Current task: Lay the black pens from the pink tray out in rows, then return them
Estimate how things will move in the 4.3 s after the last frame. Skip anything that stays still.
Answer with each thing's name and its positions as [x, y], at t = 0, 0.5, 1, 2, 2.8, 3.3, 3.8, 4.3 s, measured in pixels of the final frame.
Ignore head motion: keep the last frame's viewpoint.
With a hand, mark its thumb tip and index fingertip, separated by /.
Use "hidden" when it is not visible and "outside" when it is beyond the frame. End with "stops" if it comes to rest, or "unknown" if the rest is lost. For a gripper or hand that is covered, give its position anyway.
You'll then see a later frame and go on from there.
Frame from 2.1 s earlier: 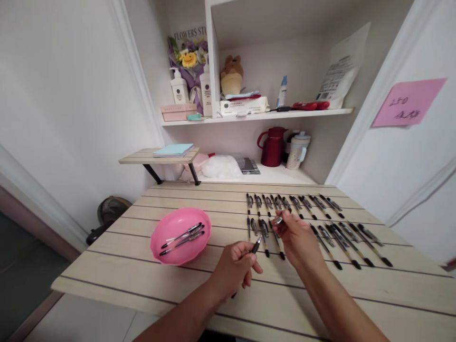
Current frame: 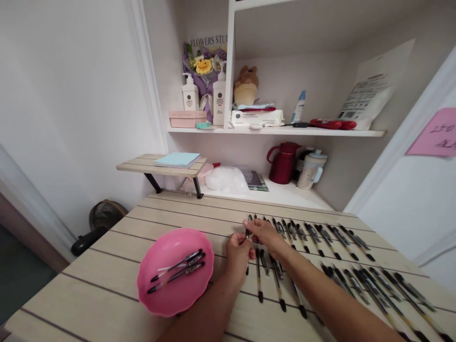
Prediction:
left hand: [254, 239]/[248, 238] [255, 240]/[252, 243] [256, 240]/[259, 244] [251, 231]/[253, 233] [249, 235]/[253, 237] unknown
right hand: [245, 221]/[248, 231] [256, 223]/[258, 232] [260, 228]/[257, 229] [253, 221]/[249, 224] [261, 211]/[259, 211] [255, 224]/[255, 227] [254, 228]/[248, 226] [255, 226]/[250, 224]

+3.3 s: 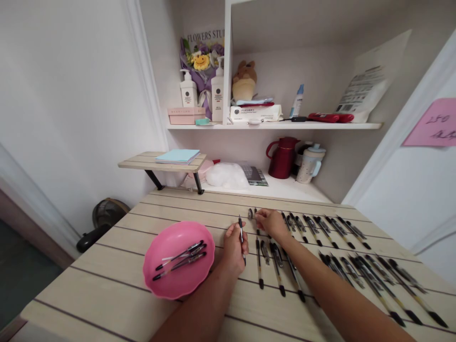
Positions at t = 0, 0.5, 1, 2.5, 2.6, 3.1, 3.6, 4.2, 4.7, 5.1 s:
black pen: [245, 241] [242, 240] [242, 240] hidden [245, 221] stops
black pen: hidden hidden hidden hidden hidden hidden hidden [265, 297] [251, 279] [240, 263]
clear and black pen cap: hidden hidden hidden hidden hidden hidden hidden [269, 288] [261, 250] [252, 206]
right hand: [255, 216]/[254, 219] [254, 221]/[248, 220] [254, 219]/[250, 218] [277, 299]/[272, 308] [277, 299]/[271, 307] [279, 303]/[273, 310] [278, 306]/[274, 311] [267, 264]/[261, 278] [256, 254]/[260, 261] [249, 205]/[252, 209]

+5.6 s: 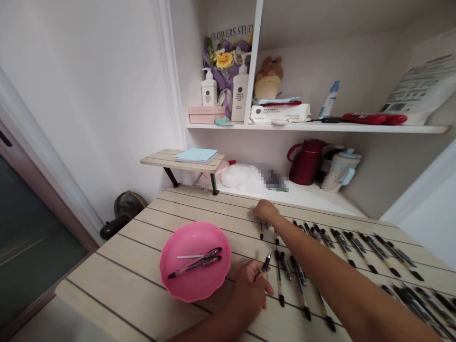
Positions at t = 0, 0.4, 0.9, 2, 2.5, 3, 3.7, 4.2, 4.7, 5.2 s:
left hand: [267, 276]/[271, 275] [268, 276]/[272, 275] [263, 269]/[264, 269] [264, 267]/[265, 270] [262, 265]/[263, 267] stops

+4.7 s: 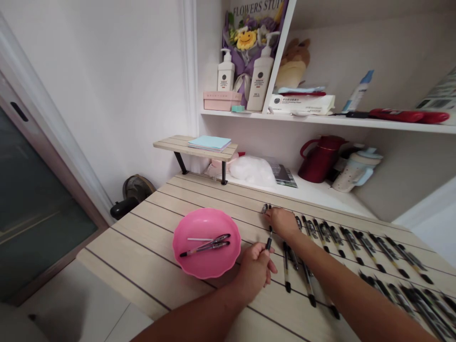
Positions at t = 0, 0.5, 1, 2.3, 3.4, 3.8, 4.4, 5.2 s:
right hand: [266, 215]/[269, 219] [263, 215]/[267, 217] [269, 212]/[272, 215] [263, 215]/[267, 217] [265, 215]/[264, 215] [271, 212]/[267, 212] [266, 218]/[266, 221] [256, 219]/[256, 223]

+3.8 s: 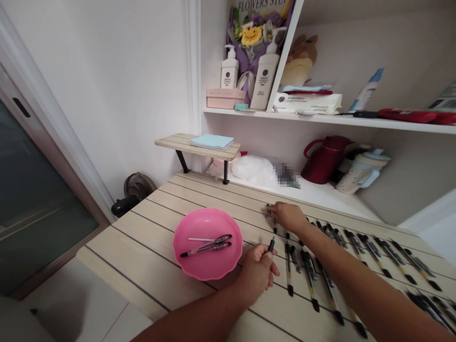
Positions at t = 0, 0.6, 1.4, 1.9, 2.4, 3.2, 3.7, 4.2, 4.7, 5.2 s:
black pen: [269, 253] [269, 253] [266, 250] [266, 250] [267, 250] [266, 255] [279, 227] [269, 218] [263, 213] [267, 215]
left hand: [272, 253]/[277, 255] [272, 253]/[276, 255] [270, 251]/[273, 253] [269, 251]/[273, 252] [270, 250]/[273, 252] [270, 252]/[272, 250] [277, 217]/[275, 218] unknown
right hand: [273, 213]/[269, 213] [268, 219]/[268, 222] [258, 219]/[257, 224] [270, 223]/[266, 225] [272, 216]/[270, 216] [294, 238]/[293, 241] [293, 315]/[289, 322] [300, 317]/[294, 321] [301, 318]/[294, 320] [302, 314]/[298, 322]

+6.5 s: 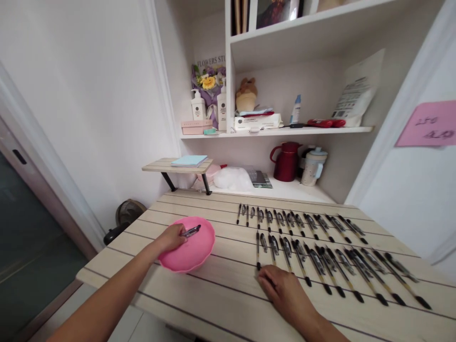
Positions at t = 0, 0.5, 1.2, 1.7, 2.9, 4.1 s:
black pen: [187, 233] [176, 223] [214, 237] [238, 258] [233, 228] [225, 228]
black pen: [188, 235] [177, 225] [218, 240] [254, 264] [247, 242] [236, 232]
pink round tray: [186, 244] [176, 242] [170, 238] stops
left hand: [187, 240]/[184, 238] [177, 230]/[173, 230] [222, 236]/[218, 240] [247, 254]/[247, 262] [246, 232]/[250, 235] [234, 224]/[238, 228]
right hand: [263, 278]/[261, 286] [264, 277]/[261, 284] [264, 268]/[262, 271] [264, 242]/[264, 248] [248, 244]/[246, 252] unknown

